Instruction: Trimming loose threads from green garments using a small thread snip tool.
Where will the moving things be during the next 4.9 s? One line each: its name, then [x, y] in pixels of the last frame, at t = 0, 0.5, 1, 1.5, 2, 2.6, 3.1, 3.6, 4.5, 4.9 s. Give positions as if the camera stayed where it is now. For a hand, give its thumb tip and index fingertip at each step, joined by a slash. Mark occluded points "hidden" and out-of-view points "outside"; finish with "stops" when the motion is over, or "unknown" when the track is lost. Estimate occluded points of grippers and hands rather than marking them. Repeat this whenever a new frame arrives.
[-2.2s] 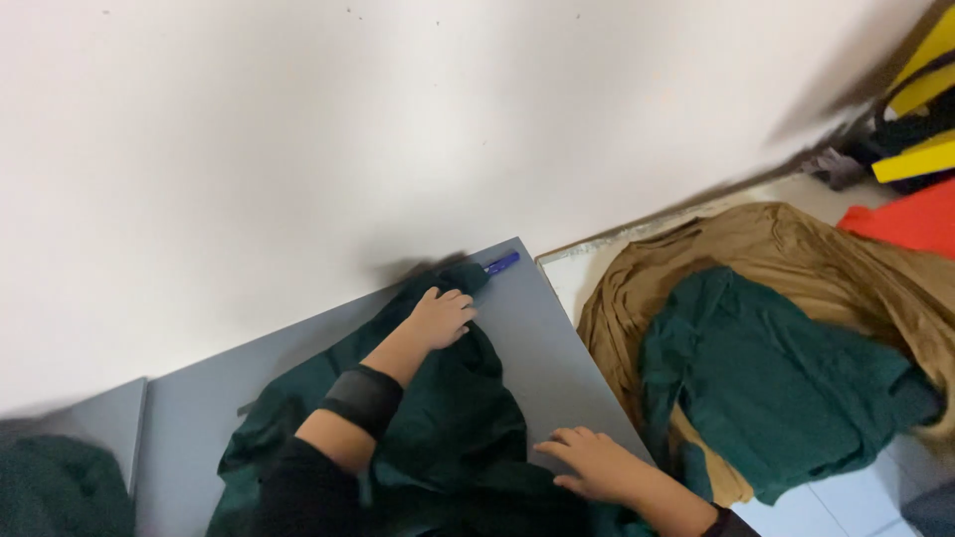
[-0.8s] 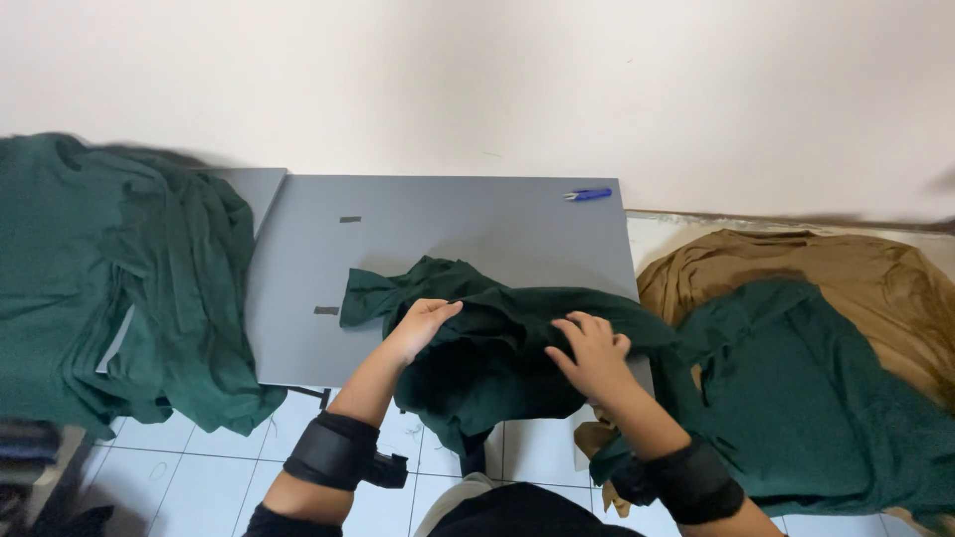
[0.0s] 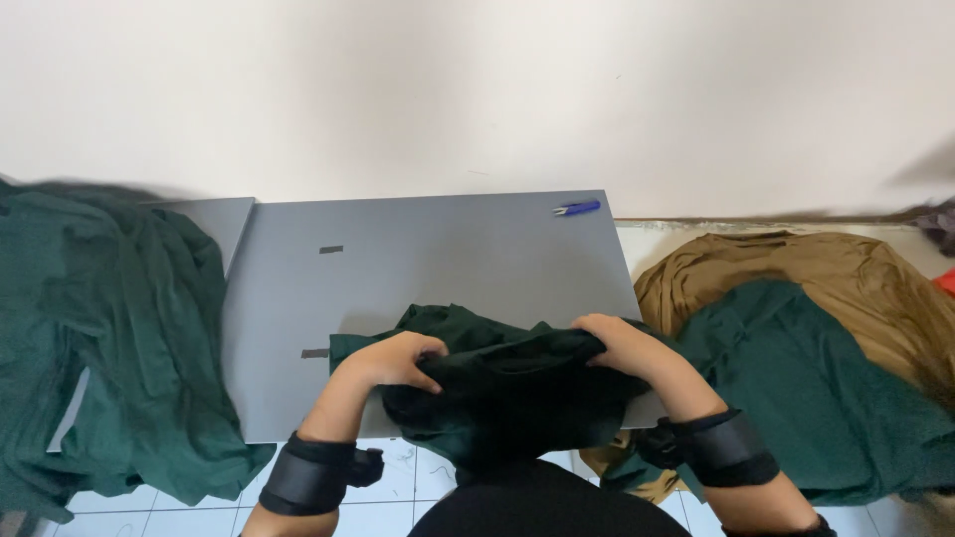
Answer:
dark green long-sleeve shirt: [500, 385] [504, 362] [466, 394] [498, 432] [476, 245] [485, 407] [490, 416] [496, 402] [486, 394] [473, 396]
blue thread snips: [577, 207] [577, 207] [577, 207] [577, 207] [577, 207] [577, 207] [580, 222] [577, 225] [560, 269] [517, 275]
left hand: [437, 389]/[444, 365] [387, 313]/[383, 304] [275, 424]/[278, 432] [311, 465]/[299, 450] [218, 115]/[217, 105] [352, 315]/[367, 304] [403, 335]/[406, 321] [390, 306]/[391, 304] [377, 306]/[377, 303] [369, 299]/[370, 303]
right hand: [584, 365]/[568, 329] [623, 304]/[625, 290] [635, 312]/[626, 309] [663, 315]/[657, 306] [720, 92]/[701, 79] [630, 334]/[616, 329] [618, 255]/[604, 237] [605, 255]/[609, 249] [621, 340]/[618, 326] [579, 346]/[572, 326]

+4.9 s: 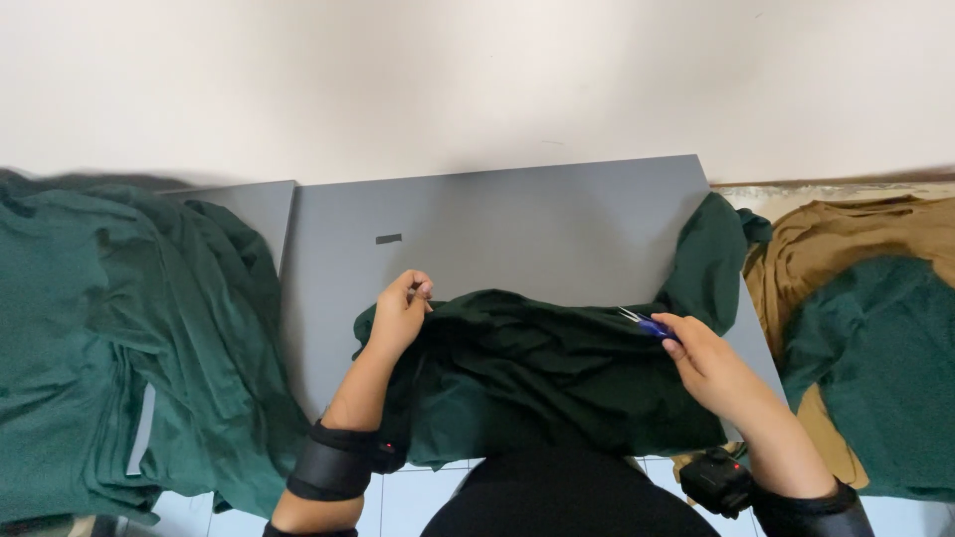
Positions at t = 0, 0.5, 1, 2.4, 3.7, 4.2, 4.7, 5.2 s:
dark green long-sleeve shirt: [537, 380] [543, 376] [555, 397] [564, 395] [561, 398] [561, 398] [552, 381] [537, 373]
blue thread snips: [649, 325] [641, 309] [658, 240] [531, 311] [634, 226] [664, 172] [656, 175] [656, 175]
left hand: [427, 284]/[428, 288] [444, 318]/[444, 312] [429, 321]/[432, 315] [465, 292]/[466, 290] [350, 388]/[342, 384] [335, 508]/[329, 518] [406, 329]/[392, 293] [338, 309]/[343, 297]
right hand: [665, 342]/[655, 318] [662, 328]/[654, 304] [668, 256]/[658, 236] [522, 321]/[524, 305] [626, 234]/[633, 224] [655, 221]/[661, 190] [666, 340]/[661, 328] [745, 344]/[748, 334]

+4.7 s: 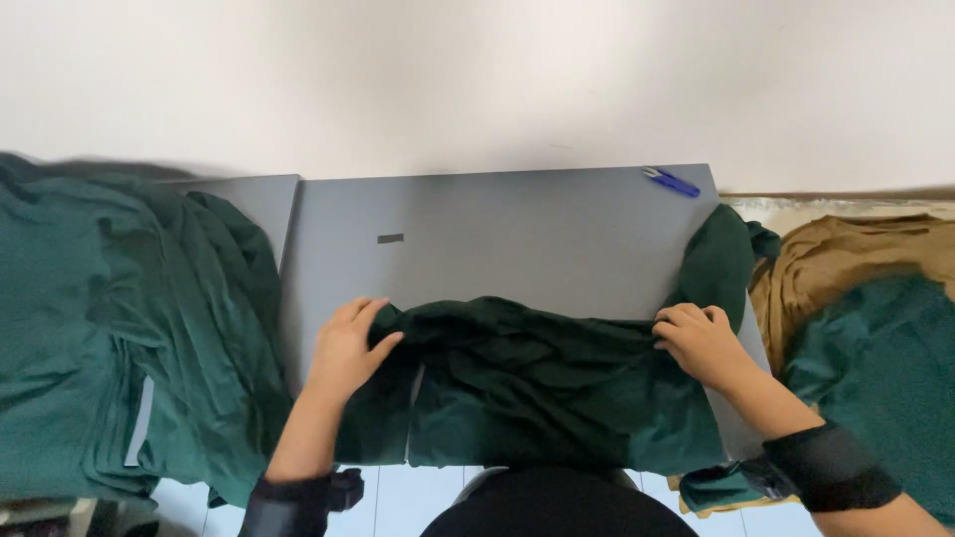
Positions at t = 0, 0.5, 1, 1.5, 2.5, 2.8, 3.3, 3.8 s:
dark green long-sleeve shirt: [545, 388] [527, 380] [476, 488] outside outside outside [186, 348] [203, 316]
left hand: [396, 334]/[383, 298] [325, 316]/[329, 304] outside outside outside outside outside [62, 148]/[43, 103]
right hand: [661, 347]/[657, 334] [740, 355]/[743, 346] [693, 443]/[703, 397] [521, 399]/[506, 388] [294, 503]/[269, 474] [397, 387]/[402, 387] [356, 231]/[315, 199] [406, 343]/[441, 305]

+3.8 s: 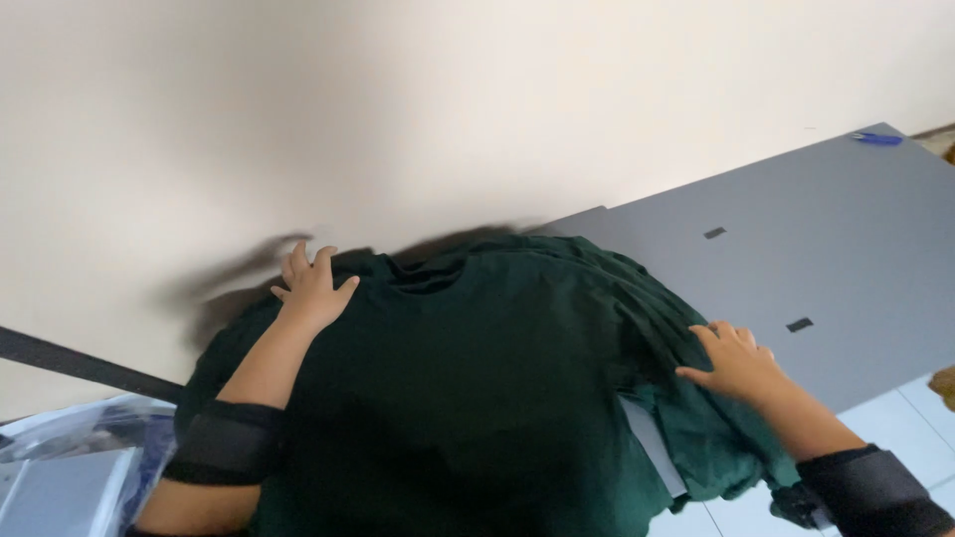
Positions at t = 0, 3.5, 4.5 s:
dark green long-sleeve shirt: [463, 410] [392, 424] [392, 424]
left hand: [357, 282]/[333, 254] [686, 418]/[668, 424] [860, 491]/[871, 474]
right hand: [678, 369]/[689, 325] outside outside

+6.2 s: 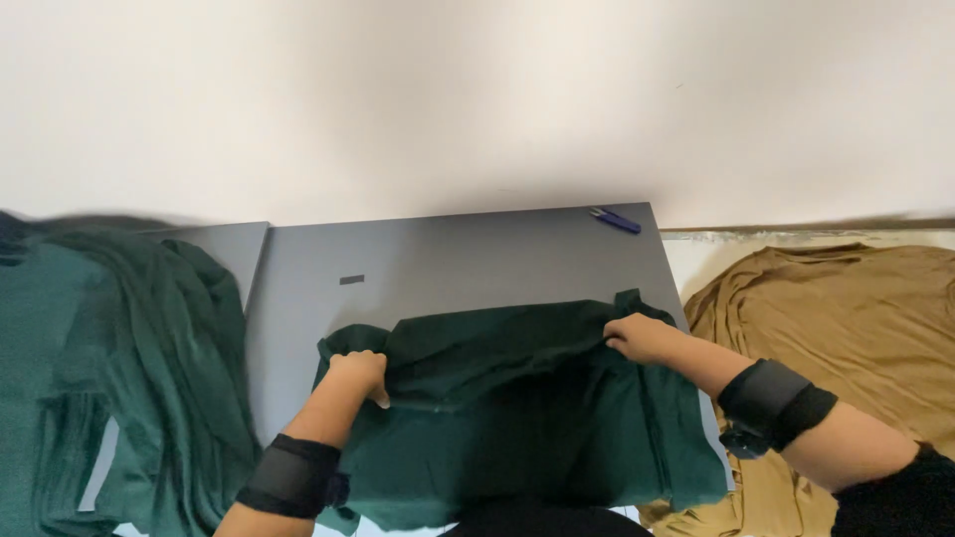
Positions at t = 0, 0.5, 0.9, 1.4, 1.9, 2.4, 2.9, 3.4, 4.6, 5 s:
dark green long-sleeve shirt: [515, 418] [511, 413] [515, 410] [519, 396] [525, 395] [521, 394] [535, 395] [536, 380] [475, 393] [470, 347]
blue thread snips: [616, 221] [616, 221] [616, 221] [616, 210] [623, 221] [570, 314] [583, 316] [603, 311] [587, 357] [596, 190]
left hand: [388, 389]/[385, 360] [548, 367]/[542, 351] [535, 329]/[530, 329] [537, 318]/[532, 316] [536, 317]/[526, 320] [540, 312]/[531, 316] [555, 304]/[545, 307] [488, 353]/[488, 347] [351, 375]/[357, 363] [308, 226]/[315, 218]
right hand: [609, 340]/[606, 335] [586, 335]/[596, 336] [586, 337]/[595, 341] [606, 239]/[619, 213] [623, 237]/[631, 222] [567, 335]/[561, 323] [578, 333]/[573, 323] [599, 331]/[591, 314] [596, 369]/[586, 352] [586, 205]/[586, 192]

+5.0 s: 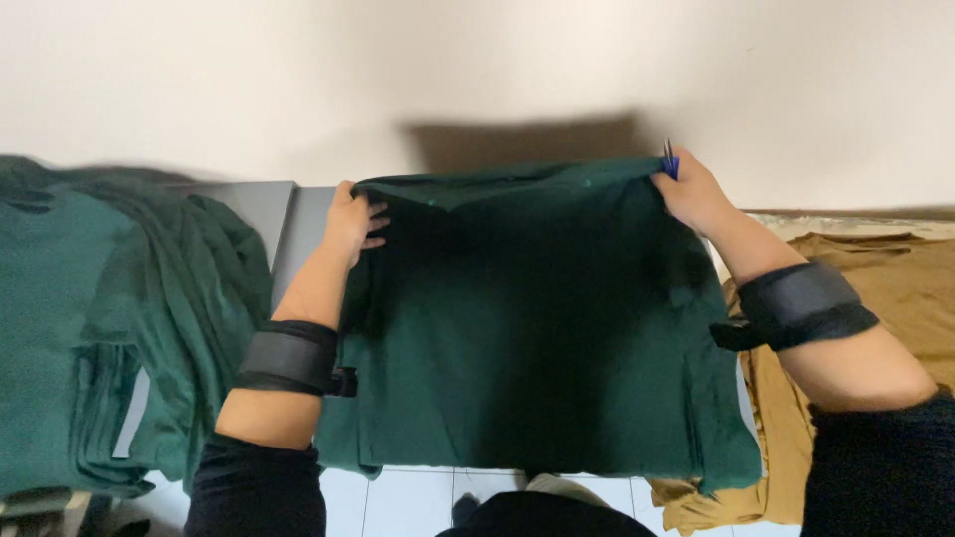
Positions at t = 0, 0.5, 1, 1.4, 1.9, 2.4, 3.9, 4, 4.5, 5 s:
dark green long-sleeve shirt: [522, 321] [500, 350] [486, 329] [486, 329] [486, 329] [472, 338] [430, 381] [430, 381] [430, 381] [416, 374]
blue thread snips: [670, 161] [632, 237] [705, 467] [661, 528] outside [545, 520] [390, 514] [421, 512] outside outside
left hand: [363, 194]/[368, 185] [420, 285]/[416, 247] [346, 473]/[343, 488] [335, 504]/[327, 483] [368, 439]/[350, 416] [346, 474]/[350, 474] outside outside [366, 470]/[350, 438] [367, 456]/[363, 457]
right hand: [654, 177]/[653, 164] [631, 237]/[620, 214] [679, 469]/[699, 486] [639, 527]/[648, 524] outside/[602, 527] [525, 527]/[545, 531] [389, 528]/[382, 503] [420, 525]/[412, 500] outside/[502, 522] outside/[517, 519]

